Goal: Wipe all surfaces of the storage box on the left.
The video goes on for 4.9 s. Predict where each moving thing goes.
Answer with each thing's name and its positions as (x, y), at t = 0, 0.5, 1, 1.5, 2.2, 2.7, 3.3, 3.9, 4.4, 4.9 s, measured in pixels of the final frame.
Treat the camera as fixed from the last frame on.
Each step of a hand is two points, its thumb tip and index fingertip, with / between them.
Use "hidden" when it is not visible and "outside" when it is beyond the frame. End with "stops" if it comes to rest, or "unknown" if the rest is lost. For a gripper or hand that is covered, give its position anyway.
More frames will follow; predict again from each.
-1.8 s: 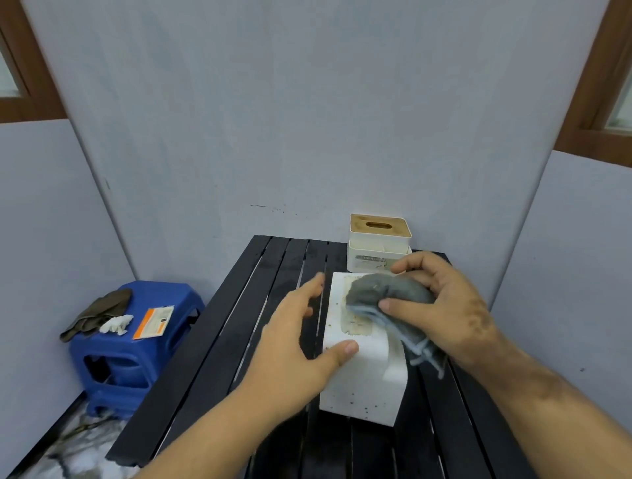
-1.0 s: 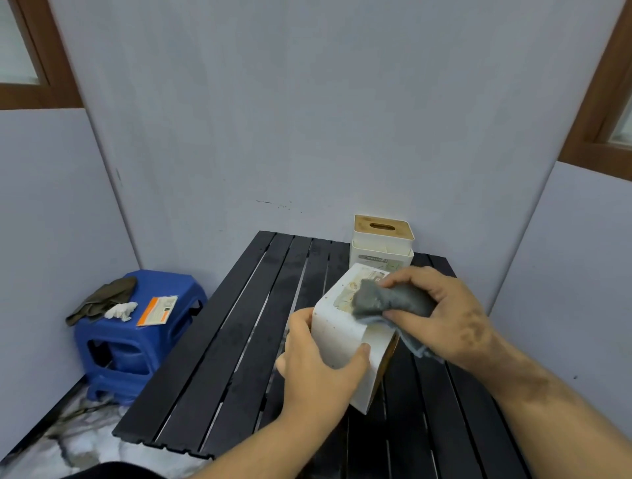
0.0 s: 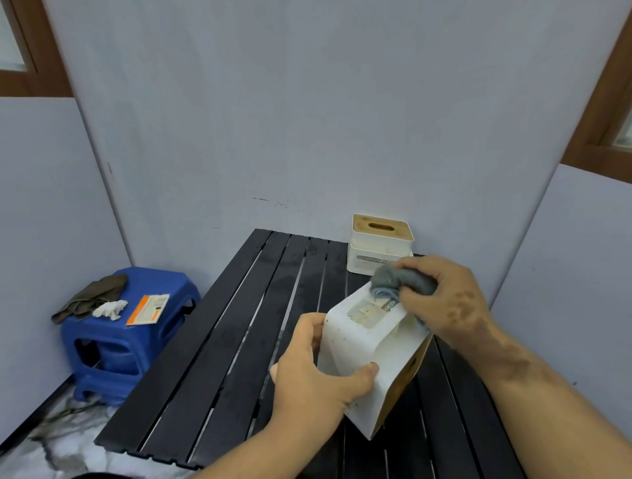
white storage box with wooden lid: (373, 354) (371, 362) (368, 363) (379, 367) (391, 366) (388, 376) (382, 376) (385, 377) (396, 365) (421, 381)
grey cleaning cloth: (399, 282) (363, 296) (348, 303) (371, 290) (442, 292) (387, 290) (383, 325) (380, 314) (442, 311) (503, 367)
left hand: (382, 372)/(345, 323) (388, 379)/(347, 326) (388, 376)/(346, 324) (392, 386)/(350, 329) (382, 392)/(351, 337) (398, 400)/(357, 338) (410, 396)/(357, 339) (413, 402)/(361, 345) (419, 397)/(361, 348) (359, 369)/(385, 289)
right hand: (400, 290)/(389, 266) (360, 306)/(352, 283) (343, 316)/(339, 291) (368, 301)/(365, 277) (429, 295)/(433, 280) (382, 298)/(382, 281) (380, 342)/(375, 312) (374, 325)/(373, 294) (430, 318)/(440, 295) (484, 370)/(495, 355)

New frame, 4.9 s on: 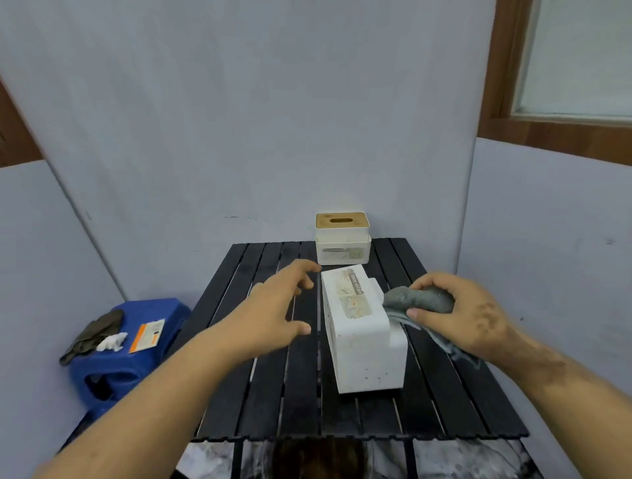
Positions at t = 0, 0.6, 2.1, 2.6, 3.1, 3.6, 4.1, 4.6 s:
white storage box with wooden lid: (362, 331) (368, 330) (320, 319) (323, 323) (324, 321) (322, 323) (326, 336) (327, 335)
grey cleaning cloth: (419, 306) (439, 316) (358, 285) (367, 289) (374, 283) (371, 288) (322, 315) (311, 297)
left hand: (313, 331)/(321, 266) (337, 323)/(383, 292) (326, 326)/(314, 277) (322, 329)/(307, 280) (325, 330)/(307, 284) (317, 337)/(300, 293) (322, 365)/(287, 329) (330, 365)/(290, 331)
right hand: (407, 312)/(411, 299) (425, 320)/(433, 311) (358, 300)/(345, 279) (365, 301)/(354, 283) (366, 291)/(357, 273) (363, 298)/(355, 282) (325, 324)/(307, 303) (311, 304)/(301, 283)

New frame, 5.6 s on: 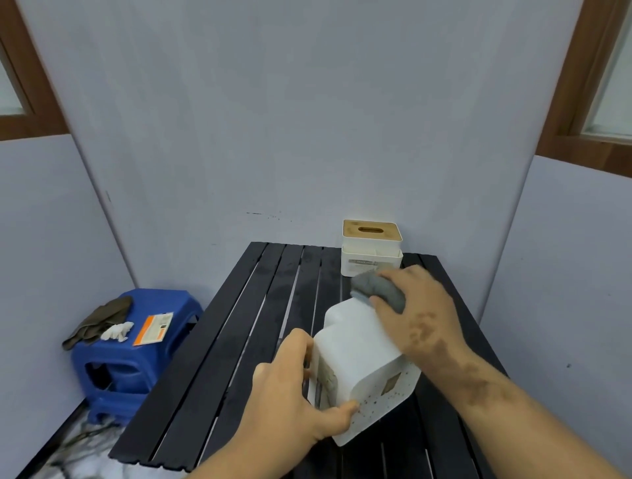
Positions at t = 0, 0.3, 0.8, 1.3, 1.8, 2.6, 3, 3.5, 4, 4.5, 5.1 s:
white storage box with wooden lid: (363, 365) (368, 364) (368, 365) (362, 370) (358, 372) (361, 367) (366, 366) (376, 367) (373, 367) (381, 355) (352, 344)
grey cleaning cloth: (376, 288) (399, 293) (403, 317) (360, 340) (349, 320) (370, 315) (374, 365) (464, 360) (476, 363) (473, 349) (394, 306)
left hand: (359, 412)/(318, 359) (357, 411)/(317, 358) (361, 412)/(320, 358) (362, 409)/(325, 357) (357, 411)/(326, 358) (357, 411)/(327, 358) (353, 408)/(328, 357) (365, 362)/(308, 286) (409, 359)/(387, 302) (361, 381)/(352, 285) (348, 372)/(325, 288)
right hand: (368, 296)/(371, 273) (391, 302)/(395, 277) (395, 331)/(390, 303) (361, 353)/(351, 319) (346, 333)/(340, 305) (363, 329)/(354, 301) (376, 378)/(360, 347) (443, 360)/(446, 343) (459, 359)/(462, 344) (458, 343)/(462, 331) (388, 314)/(388, 290)

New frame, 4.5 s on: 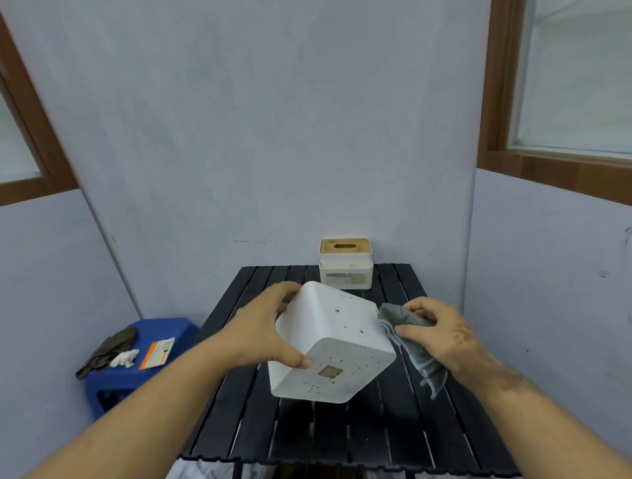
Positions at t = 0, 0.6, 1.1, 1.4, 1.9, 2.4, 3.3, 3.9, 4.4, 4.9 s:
white storage box with wooden lid: (328, 343) (304, 334) (297, 328) (303, 326) (299, 333) (299, 331) (304, 317) (312, 321) stops
grey cleaning cloth: (407, 334) (339, 304) (310, 296) (331, 285) (297, 288) (296, 294) (326, 305) (299, 321) (304, 310) (322, 292)
left hand: (311, 363)/(305, 290) (306, 361)/(286, 295) (305, 363)/(287, 294) (305, 368)/(285, 295) (303, 373)/(286, 304) (302, 371)/(287, 302) (298, 353)/(285, 289) (303, 361)/(287, 297) stops
right hand: (396, 330)/(398, 320) (336, 311)/(333, 292) (307, 305)/(303, 285) (325, 292)/(318, 275) (296, 296)/(291, 277) (294, 304)/(287, 281) (333, 317)/(316, 299) (309, 331)/(285, 316) (310, 319)/(290, 305) (325, 300)/(316, 282)

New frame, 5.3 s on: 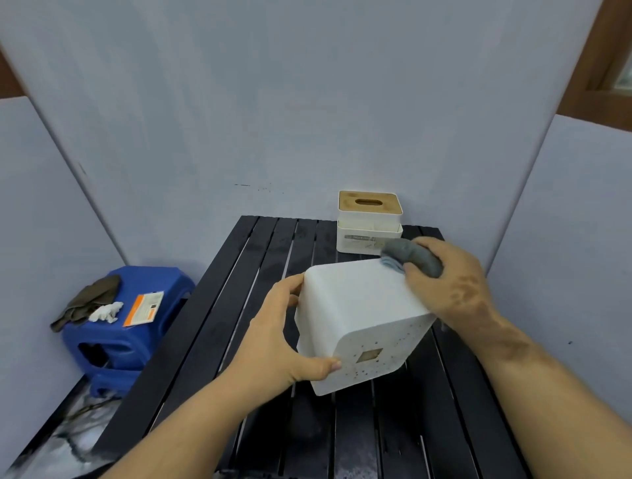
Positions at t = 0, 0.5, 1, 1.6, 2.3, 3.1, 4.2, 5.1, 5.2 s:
white storage box with wooden lid: (359, 324) (356, 328) (348, 328) (356, 327) (376, 319) (337, 311) (327, 315) (335, 316) (340, 313)
grey cleaning cloth: (409, 256) (383, 257) (351, 300) (444, 302) (457, 321) (415, 295) (340, 268) (358, 257) (387, 254)
left hand: (341, 368)/(314, 279) (346, 370)/(315, 281) (340, 368)/(312, 283) (336, 338)/(289, 241) (388, 330)/(395, 245) (325, 346)/(309, 252) (332, 368)/(319, 267) (347, 381)/(328, 274) (345, 378)/(318, 269)
right hand: (404, 263)/(400, 243) (377, 264)/(377, 239) (349, 314)/(339, 281) (429, 293)/(437, 284) (440, 309)/(451, 307) (401, 303)/(409, 274) (329, 279)/(333, 249) (342, 267)/(354, 241) (368, 257)/(382, 238)

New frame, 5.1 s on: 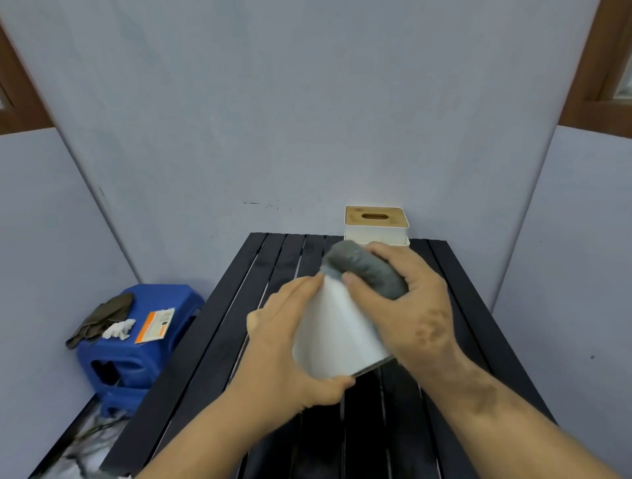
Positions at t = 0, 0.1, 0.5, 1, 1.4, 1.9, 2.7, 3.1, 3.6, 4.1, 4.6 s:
white storage box with wooden lid: (341, 326) (346, 323) (334, 329) (340, 326) (337, 328) (341, 328) (339, 329) (340, 330) (331, 332) (338, 353) (340, 361)
grey cleaning cloth: (361, 267) (391, 264) (403, 295) (421, 297) (410, 286) (401, 273) (395, 272) (399, 284) (383, 307) (414, 335) (426, 337)
left hand: (353, 392)/(332, 284) (351, 390)/(323, 280) (343, 369)/(308, 273) (331, 360)/(302, 270) (328, 374)/(304, 276) (332, 388)/(311, 285) (331, 388)/(310, 290) (330, 388)/(308, 287) (320, 373)/(296, 285) (331, 360)/(293, 255) (373, 347)/(351, 291)
right hand: (346, 277)/(357, 251) (373, 268)/(385, 248) (394, 307)/(392, 277) (412, 300)/(414, 273) (395, 293)/(401, 266) (388, 278)/(396, 256) (384, 276)/(390, 254) (388, 286)/(390, 267) (374, 316)/(372, 286) (396, 322)/(398, 309) (407, 322)/(409, 313)

